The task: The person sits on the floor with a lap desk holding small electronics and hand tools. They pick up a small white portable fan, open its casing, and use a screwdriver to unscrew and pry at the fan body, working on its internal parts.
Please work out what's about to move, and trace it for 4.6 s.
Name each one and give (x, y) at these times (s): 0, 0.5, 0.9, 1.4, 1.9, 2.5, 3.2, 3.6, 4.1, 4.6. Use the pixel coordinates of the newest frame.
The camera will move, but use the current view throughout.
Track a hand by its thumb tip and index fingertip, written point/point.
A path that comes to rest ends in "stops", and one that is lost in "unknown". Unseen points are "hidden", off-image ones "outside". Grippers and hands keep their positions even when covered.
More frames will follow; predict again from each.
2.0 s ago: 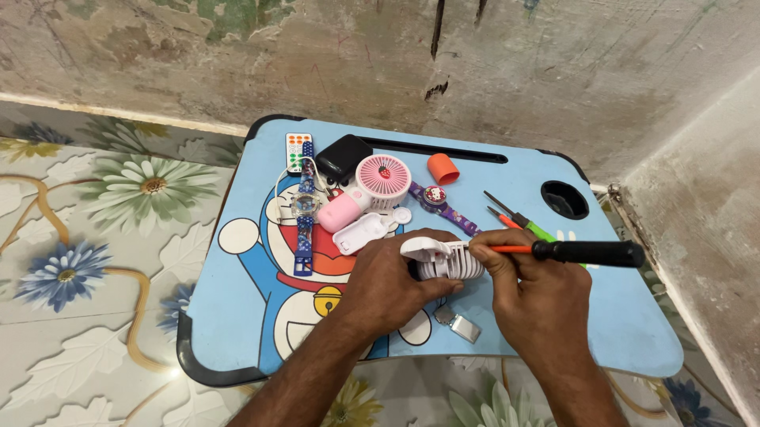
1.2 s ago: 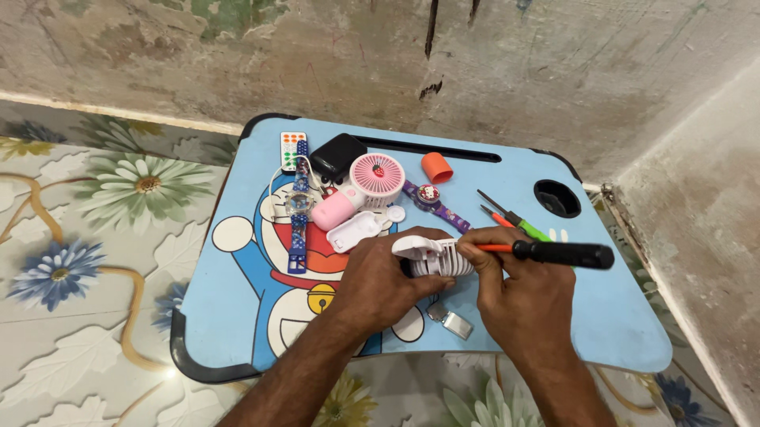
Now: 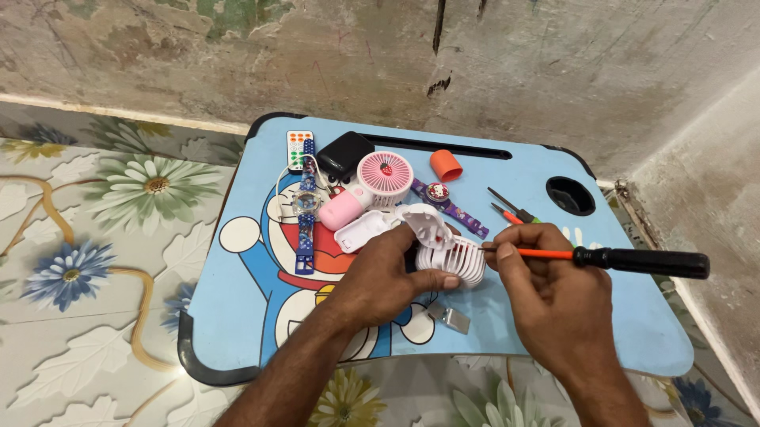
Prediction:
long screwdriver with black handle and orange shaft: (588, 257) (572, 250) (569, 245) (567, 241) (561, 237) (557, 232) (544, 218) (566, 231) (570, 296) (571, 345)
left hand: (456, 285)/(441, 249) (457, 284)/(439, 243) (459, 278)/(441, 243) (457, 272)/(446, 249) (456, 271)/(445, 249) (453, 275)/(441, 249) (451, 271)/(439, 250) (456, 261)/(442, 219) (462, 298)/(450, 221) (458, 310)/(458, 230)
right hand: (506, 247)/(500, 242) (506, 243)/(490, 245) (504, 242)/(498, 246) (505, 242)/(497, 251) (501, 244)/(493, 253) (498, 241)/(491, 248) (494, 238)/(486, 246) (501, 241)/(499, 238) (507, 274)/(490, 267) (528, 309)/(508, 301)

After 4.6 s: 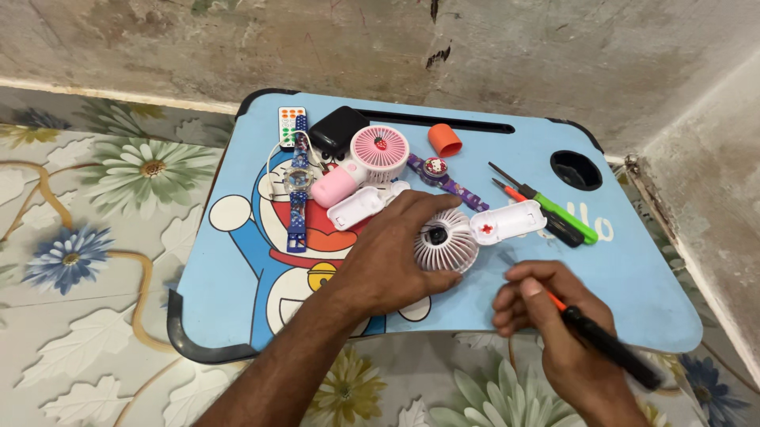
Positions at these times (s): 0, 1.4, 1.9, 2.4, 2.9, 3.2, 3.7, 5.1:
long screwdriver with black handle and orange shaft: (572, 317) (551, 283) (538, 285) (540, 288) (535, 290) (538, 293) (539, 294) (522, 351)
left hand: (455, 284)/(455, 201) (459, 272)/(438, 194) (456, 282)/(436, 186) (453, 284)/(433, 184) (456, 284)/(445, 198) (456, 285)/(446, 198) (459, 285)/(448, 200) (455, 272)/(446, 191)
right hand: (529, 282)/(508, 275) (527, 280)/(511, 256) (513, 279)/(501, 260) (516, 291)/(497, 265) (515, 296)/(490, 268) (519, 297)/(491, 266) (520, 297)/(491, 267) (533, 337)/(516, 286)

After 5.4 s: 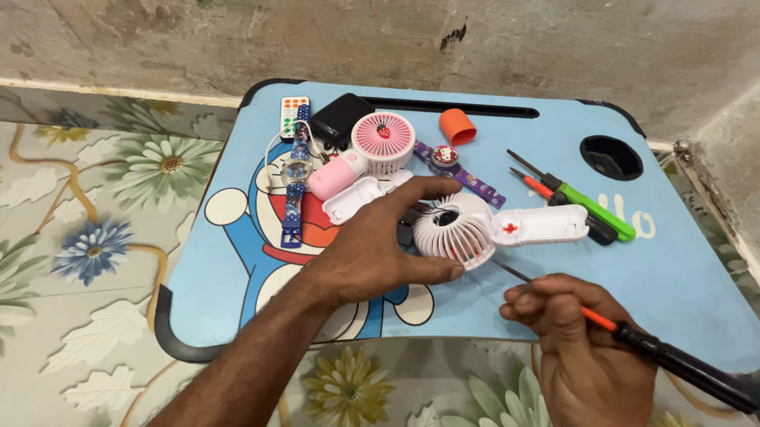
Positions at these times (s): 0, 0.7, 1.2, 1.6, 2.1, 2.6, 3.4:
long screwdriver with black handle and orange shaft: (625, 333) (614, 327) (599, 331) (599, 329) (599, 331) (610, 316) (610, 289)
left hand: (455, 279)/(454, 188) (458, 283)/(461, 195) (459, 286)/(461, 195) (461, 287)/(462, 193) (470, 292)/(460, 191) (471, 293)/(462, 192) (465, 296)/(459, 194)
right hand: (560, 302)/(539, 287) (523, 282)/(526, 273) (525, 281)/(512, 276) (526, 282)/(522, 274) (524, 282)/(522, 271) (531, 279)/(527, 265) (545, 269)/(531, 258)

